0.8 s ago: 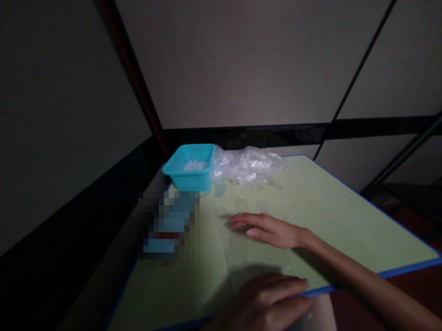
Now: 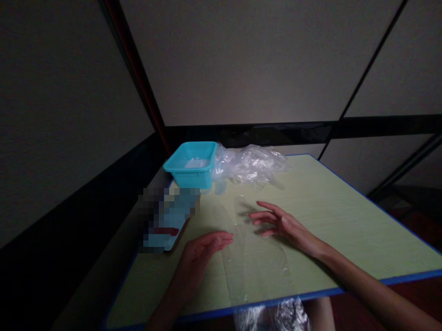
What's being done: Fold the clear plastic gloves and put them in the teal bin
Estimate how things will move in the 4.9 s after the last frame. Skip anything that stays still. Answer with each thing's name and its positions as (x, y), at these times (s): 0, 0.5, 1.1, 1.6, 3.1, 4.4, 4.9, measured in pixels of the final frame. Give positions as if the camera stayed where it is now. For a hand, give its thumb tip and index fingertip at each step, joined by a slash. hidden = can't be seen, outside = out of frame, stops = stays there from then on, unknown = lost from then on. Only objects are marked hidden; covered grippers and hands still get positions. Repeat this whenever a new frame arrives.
clear plastic glove: (257, 260) (257, 260) (259, 257) (253, 255) (247, 226) stops
left hand: (223, 237)/(231, 238) (235, 223)/(245, 234) (243, 228)/(253, 240) (229, 223)/(245, 234) (233, 221)/(244, 225) (228, 226)/(241, 225) (225, 222)/(234, 224)
right hand: (281, 219)/(258, 204) (275, 223)/(250, 205) (268, 231)/(248, 211) outside/(256, 285) (268, 213)/(256, 206) (268, 228)/(261, 206) (267, 218)/(263, 203)

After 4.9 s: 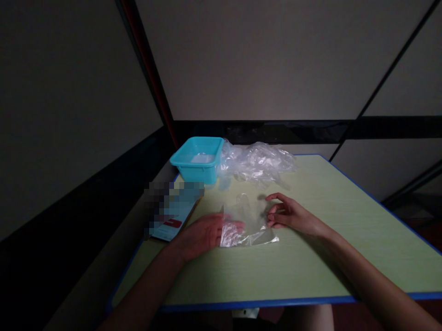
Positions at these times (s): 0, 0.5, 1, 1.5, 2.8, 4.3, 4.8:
left hand: (227, 219)/(236, 221) (225, 211)/(217, 193) (223, 208)/(219, 189) (221, 208)/(218, 189) (242, 271)/(247, 235) (232, 254)/(240, 235) (228, 234)/(232, 238)
right hand: (269, 218)/(267, 203) (260, 211)/(263, 195) (261, 210)/(260, 196) (261, 209)/(260, 197) (274, 273)/(263, 230) (275, 233)/(266, 231) (280, 219)/(280, 224)

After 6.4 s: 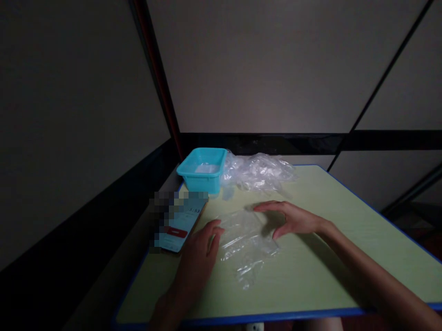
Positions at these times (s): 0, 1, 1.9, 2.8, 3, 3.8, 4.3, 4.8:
clear plastic glove: (245, 243) (247, 241) (249, 240) (260, 238) (259, 237) (256, 239) (250, 240) (249, 239)
left hand: (216, 234)/(222, 226) (221, 244)/(223, 227) (222, 244)/(225, 228) (274, 248)/(257, 212) (281, 250)/(257, 212) (276, 257)/(254, 216) (252, 261)/(238, 218) (247, 275)/(233, 218)
right hand: (272, 242)/(254, 212) (273, 257)/(254, 209) (278, 259)/(257, 208) (272, 254)/(255, 209) (271, 253)/(255, 209) (262, 255)/(250, 214) unknown

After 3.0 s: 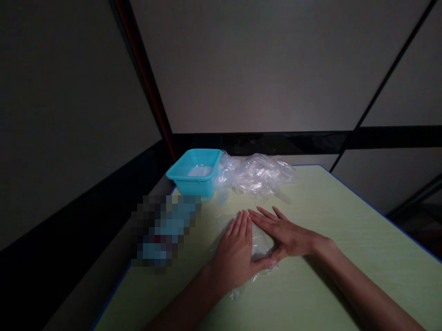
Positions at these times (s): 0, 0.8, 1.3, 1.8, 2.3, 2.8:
clear plastic glove: (253, 246) (250, 249) (244, 250) stops
left hand: (276, 263)/(252, 219) (270, 271)/(249, 223) (245, 274)/(232, 225) (239, 290)/(227, 225) (239, 288)/(226, 223) (239, 271)/(228, 225)
right hand: (265, 265)/(250, 215) (255, 268)/(245, 221) unknown

